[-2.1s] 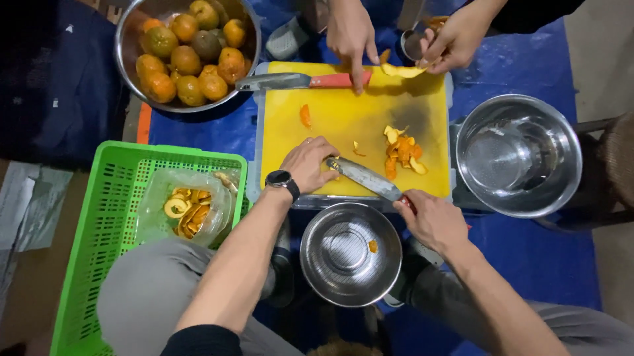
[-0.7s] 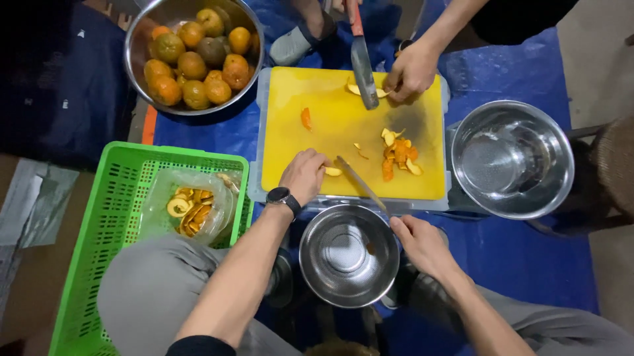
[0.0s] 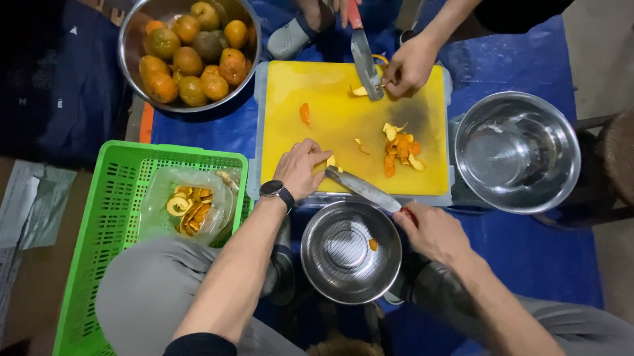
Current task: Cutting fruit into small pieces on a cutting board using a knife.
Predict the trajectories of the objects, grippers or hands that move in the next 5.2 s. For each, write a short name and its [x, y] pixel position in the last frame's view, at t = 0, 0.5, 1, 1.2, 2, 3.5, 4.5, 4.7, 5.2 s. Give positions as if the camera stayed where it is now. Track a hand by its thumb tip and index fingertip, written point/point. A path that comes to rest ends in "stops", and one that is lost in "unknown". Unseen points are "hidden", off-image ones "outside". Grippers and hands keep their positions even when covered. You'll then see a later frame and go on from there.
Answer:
red-handled kitchen knife: [376, 196] [374, 189] [379, 184] [375, 182] [372, 184] [367, 181] [370, 183] [379, 184] [387, 198]
left hand: [321, 173]/[330, 157] [323, 176]/[330, 158] [324, 176]/[330, 155] [325, 177]/[330, 156] [336, 173]/[329, 156] [324, 168]/[324, 157] [309, 126]/[307, 114] [321, 140]/[324, 133] [376, 158]/[375, 149]
right hand: [396, 215]/[402, 219] [398, 207]/[405, 207] [401, 200]/[408, 198] [396, 199]/[402, 196] [390, 201]/[397, 200] [390, 204]/[384, 221] [388, 211]/[395, 235] [389, 210]/[388, 229] [393, 220]/[401, 232]

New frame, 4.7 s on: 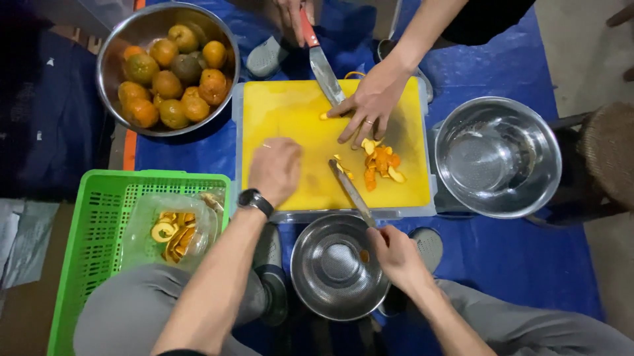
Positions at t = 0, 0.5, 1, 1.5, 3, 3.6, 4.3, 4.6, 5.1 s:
red-handled kitchen knife: [359, 201] [367, 215] [367, 214] [357, 208] [359, 210] [356, 207] [356, 204] [354, 201] [353, 198]
left hand: [298, 160]/[300, 153] [355, 174]/[353, 165] [361, 151]/[359, 147] [302, 179]/[301, 169] [305, 196]/[313, 181] [303, 183]/[313, 180] [312, 197]/[315, 178] stops
right hand: [370, 228]/[371, 246] [374, 237]/[385, 248] [380, 239]/[387, 249] [371, 237]/[378, 252] [380, 232]/[390, 234] [377, 228]/[386, 226] [377, 225]/[386, 223] [376, 222]/[385, 218] [373, 220]/[382, 217]

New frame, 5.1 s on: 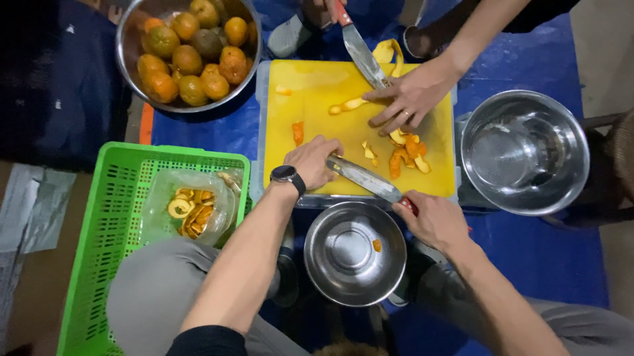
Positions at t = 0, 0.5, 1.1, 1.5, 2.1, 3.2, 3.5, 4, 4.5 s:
red-handled kitchen knife: [376, 184] [380, 191] [374, 194] [453, 181] [405, 196] [376, 192] [375, 190] [374, 190] [363, 186]
small orange peel piece: hidden hidden hidden [371, 150] [347, 163] [327, 163] [328, 163] [327, 162] [326, 168]
left hand: [336, 178]/[340, 156] [333, 179]/[332, 155] [281, 138]/[280, 128] [376, 162]/[367, 158] [341, 165]/[339, 160] [325, 180]/[330, 159] [325, 181]/[329, 161] [324, 181]/[327, 160] [326, 181]/[327, 149]
right hand: [397, 206]/[404, 205] [400, 212]/[394, 240] [398, 221]/[402, 247] [467, 209]/[455, 232] [425, 218]/[426, 244] [398, 211]/[408, 215] [396, 209]/[405, 210] [395, 209]/[402, 207] [380, 209]/[385, 218]

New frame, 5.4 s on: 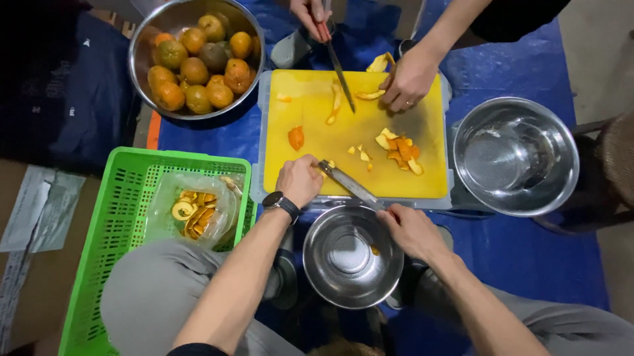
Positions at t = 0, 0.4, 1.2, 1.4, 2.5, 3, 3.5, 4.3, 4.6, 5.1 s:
red-handled kitchen knife: [361, 192] [370, 195] [365, 189] [365, 188] [361, 186] [357, 186] [364, 188] [388, 195] [388, 200] [377, 201]
small orange peel piece: [326, 167] [329, 165] [329, 164] [329, 163] [328, 163] [324, 168] [327, 166] [309, 140] stops
left hand: [317, 178]/[316, 166] [318, 172]/[334, 157] [322, 178]/[330, 161] [323, 178]/[331, 161] [324, 177]/[330, 158] [322, 178]/[326, 147] [330, 174]/[317, 159] [355, 165]/[356, 164] [371, 148]/[376, 144] [384, 133]/[378, 142]
right hand: [379, 211]/[386, 228] [390, 213]/[399, 227] [384, 209]/[394, 213] [383, 209]/[395, 210] [381, 209]/[389, 209] [374, 206]/[380, 213] [385, 210]/[381, 236] [398, 218]/[406, 233] [398, 223]/[408, 235] [387, 224]/[392, 238]

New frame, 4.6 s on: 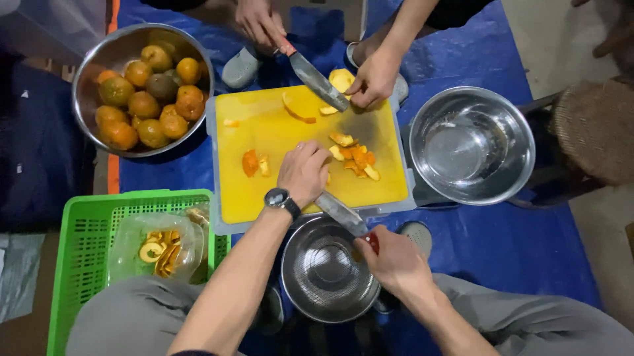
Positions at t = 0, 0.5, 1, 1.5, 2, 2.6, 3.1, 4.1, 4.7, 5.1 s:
red-handled kitchen knife: [346, 217] [336, 218] [328, 208] [320, 212] [330, 215] [332, 207] [332, 203] [328, 224] [332, 216] [337, 207]
left hand: [324, 163]/[329, 158] [336, 146]/[332, 155] [288, 187]/[290, 181] [290, 195]/[291, 180] [289, 197]/[289, 181] [289, 200]/[291, 180] [291, 200]/[292, 180] [288, 192]/[290, 186] [292, 198]/[295, 182] [291, 201]/[295, 182]
right hand: [357, 240]/[371, 249] [349, 241]/[357, 254] [346, 229]/[345, 253] [349, 236]/[346, 255] [352, 233]/[366, 238] [354, 225]/[367, 226] [353, 220]/[363, 220] [354, 248]/[359, 270] [348, 238]/[365, 250] [360, 222]/[371, 224]

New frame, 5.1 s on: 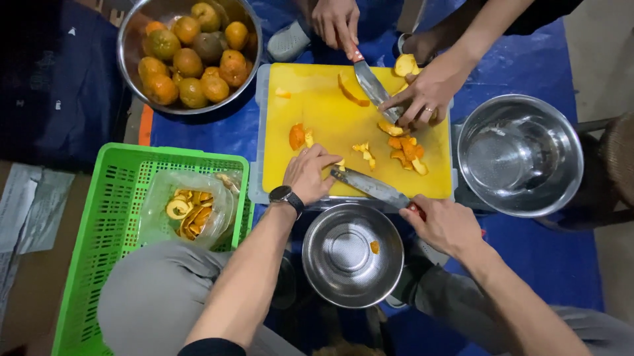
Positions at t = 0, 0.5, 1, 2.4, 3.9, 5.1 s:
red-handled kitchen knife: [382, 192] [384, 192] [379, 187] [384, 191] [375, 190] [365, 198]
left hand: [332, 180]/[339, 162] [333, 181]/[341, 162] [346, 182]/[342, 163] [339, 174]/[332, 151] stops
right hand: [406, 210]/[414, 215] [406, 212]/[414, 211] [399, 207]/[406, 206] [403, 212]/[397, 235] [390, 214]/[390, 241] [384, 234]/[368, 254]

